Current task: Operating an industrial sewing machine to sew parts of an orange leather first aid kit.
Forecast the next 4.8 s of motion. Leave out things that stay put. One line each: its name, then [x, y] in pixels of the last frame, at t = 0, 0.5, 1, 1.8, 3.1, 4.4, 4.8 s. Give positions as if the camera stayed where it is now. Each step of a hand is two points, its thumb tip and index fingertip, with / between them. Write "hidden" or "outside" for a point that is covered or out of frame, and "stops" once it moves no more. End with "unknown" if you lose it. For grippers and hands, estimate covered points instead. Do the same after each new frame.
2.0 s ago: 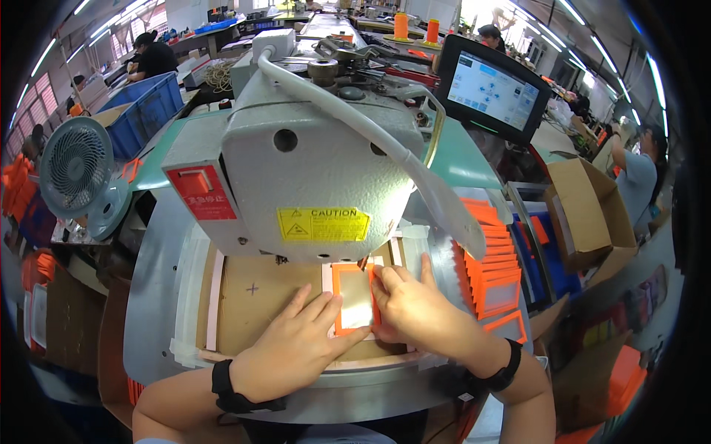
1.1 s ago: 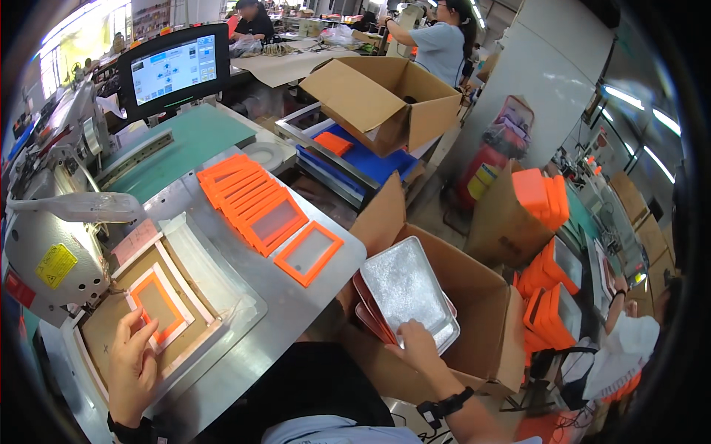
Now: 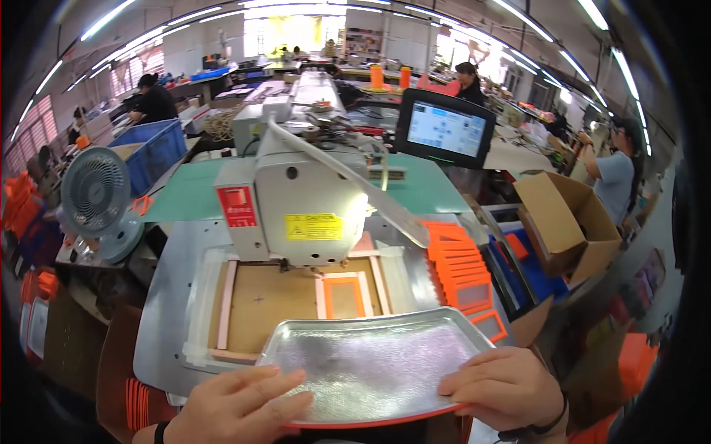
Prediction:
orange first aid case shell with silver lining: [372, 369] [305, 307] [295, 302] [304, 305] [307, 305] [317, 303] [314, 304]
left hand: [290, 423]/[299, 395] [242, 346]/[245, 328] [232, 334]/[238, 313] [255, 358]/[265, 343] [281, 356]/[287, 309] [285, 372]/[294, 312] [295, 368]/[312, 322]
right hand: [450, 409]/[458, 397] [378, 339]/[373, 326] [365, 327]/[363, 311] [375, 352]/[371, 342] [389, 337]/[381, 283] [378, 295]/[379, 294] [387, 332]/[387, 314]

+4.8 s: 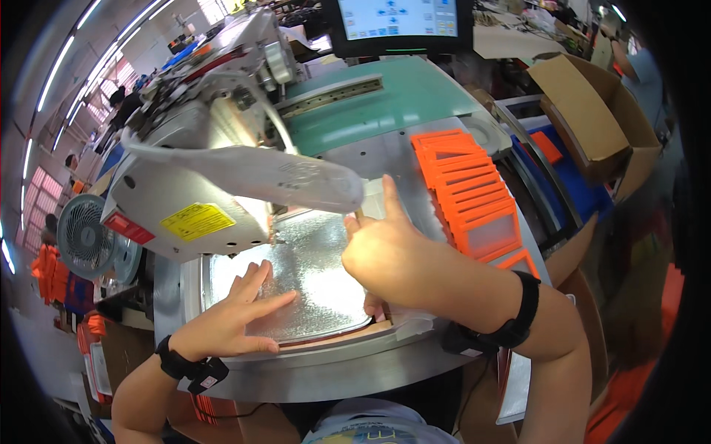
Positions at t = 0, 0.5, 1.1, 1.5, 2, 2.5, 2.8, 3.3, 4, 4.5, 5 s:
orange first aid case shell with silver lining: [291, 277] [287, 283] [290, 284] [289, 285] [286, 286] [277, 289] [262, 290] [261, 267] [273, 264] [300, 265] [287, 258]
left hand: [281, 355]/[293, 298] [295, 351]/[313, 313] [300, 348]/[309, 285] [300, 350]/[309, 290] [298, 351]/[307, 290] [286, 349]/[295, 295] [267, 351]/[278, 297] [262, 326]/[274, 270] [258, 289]/[263, 256] [272, 288]/[277, 254] [286, 306]/[280, 247]
right hand: [381, 299]/[380, 273] [394, 301]/[380, 242] [399, 303]/[376, 232] [396, 308]/[375, 237] [392, 309]/[374, 238] [380, 313]/[362, 240] [360, 315]/[343, 244] [347, 286]/[331, 233] [348, 243]/[316, 176] [368, 251]/[337, 185] [377, 267]/[357, 209]

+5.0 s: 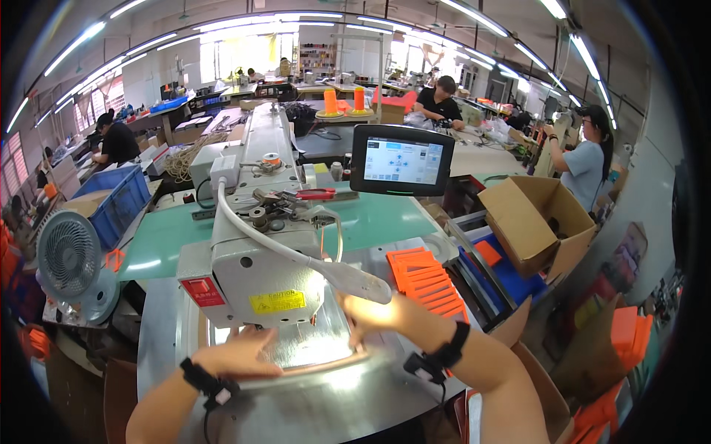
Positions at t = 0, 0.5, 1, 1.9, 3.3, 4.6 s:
orange first aid case shell with silver lining: [283, 336] [286, 354] [264, 362] [134, 381] [156, 348] [120, 427]
left hand: [285, 374]/[275, 327] [234, 370]/[209, 337] [200, 381]/[190, 356] [162, 431]/[156, 412] [179, 388]/[166, 371] [130, 411]/[136, 382]
right hand: [359, 347]/[341, 302] [359, 355]/[360, 326] [336, 352]/[334, 336] [301, 393]/[291, 384] [323, 332]/[325, 336] [315, 398]/[303, 395]

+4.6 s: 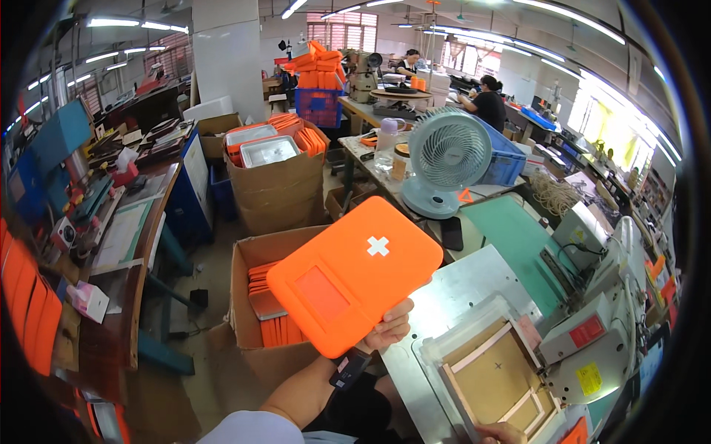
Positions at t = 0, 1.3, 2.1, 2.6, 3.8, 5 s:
orange-framed clear label window: [322, 295] [293, 296] hidden hidden hidden hidden
orange first aid case shell with silver lining: [354, 275] [307, 267] [321, 286] hidden hidden hidden
orange-framed clear label window: hidden hidden hidden hidden outside [517, 418]
left hand: [386, 285]/[426, 284] [342, 280]/[378, 279] [299, 283]/[277, 262] [332, 254]/[328, 229] [460, 416]/[486, 407] [467, 366]/[496, 349]

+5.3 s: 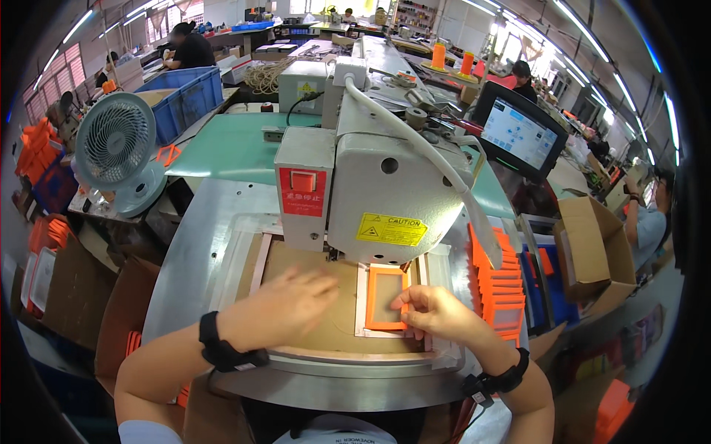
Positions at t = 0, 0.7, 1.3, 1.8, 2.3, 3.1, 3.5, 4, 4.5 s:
orange first aid case shell with silver lining: hidden hidden hidden hidden hidden [478, 429] [487, 423] [525, 417] [556, 390]
left hand: [313, 323]/[331, 288] [359, 328]/[371, 289] [351, 327]/[374, 299] [363, 341]/[391, 327] [352, 341]/[381, 326] [337, 345]/[363, 315] [345, 333]/[352, 307] [349, 338]/[353, 308] [365, 386]/[407, 357]
right hand: [402, 315]/[393, 310] [410, 301]/[404, 287] [407, 321]/[404, 280] [405, 330]/[405, 283] [400, 325]/[402, 298] outside outside outside [570, 439]/[568, 423]

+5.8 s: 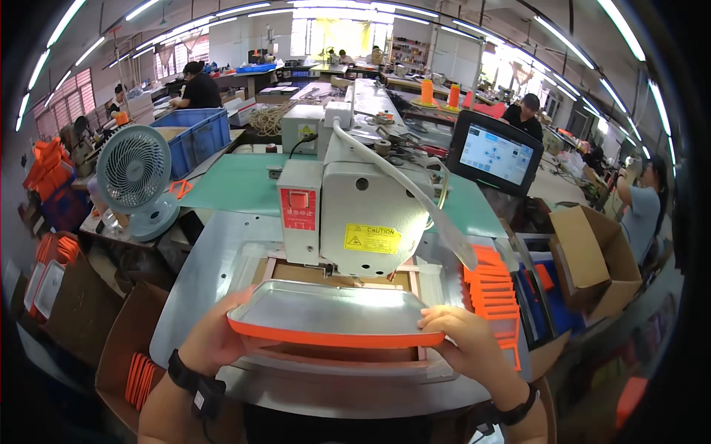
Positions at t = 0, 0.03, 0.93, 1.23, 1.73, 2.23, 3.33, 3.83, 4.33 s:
orange first aid case shell with silver lining: [336, 314] [335, 311] [339, 314] [343, 316] [338, 315] [342, 312] [351, 310] [345, 312] [341, 319]
left hand: [248, 293]/[273, 287] [250, 291]/[273, 284] [264, 320]/[264, 285] [268, 315]/[279, 282] [331, 318]/[343, 282] [329, 321]/[340, 281] [303, 370]/[311, 282] [324, 372]/[322, 287] [339, 373]/[330, 291]
right hand: [428, 343]/[428, 332] [428, 341]/[427, 330] [415, 367]/[409, 348] [409, 375]/[407, 350] [406, 377]/[406, 352] [403, 377]/[406, 353] [409, 327]/[406, 316] [424, 355]/[420, 332] [423, 359]/[419, 301]

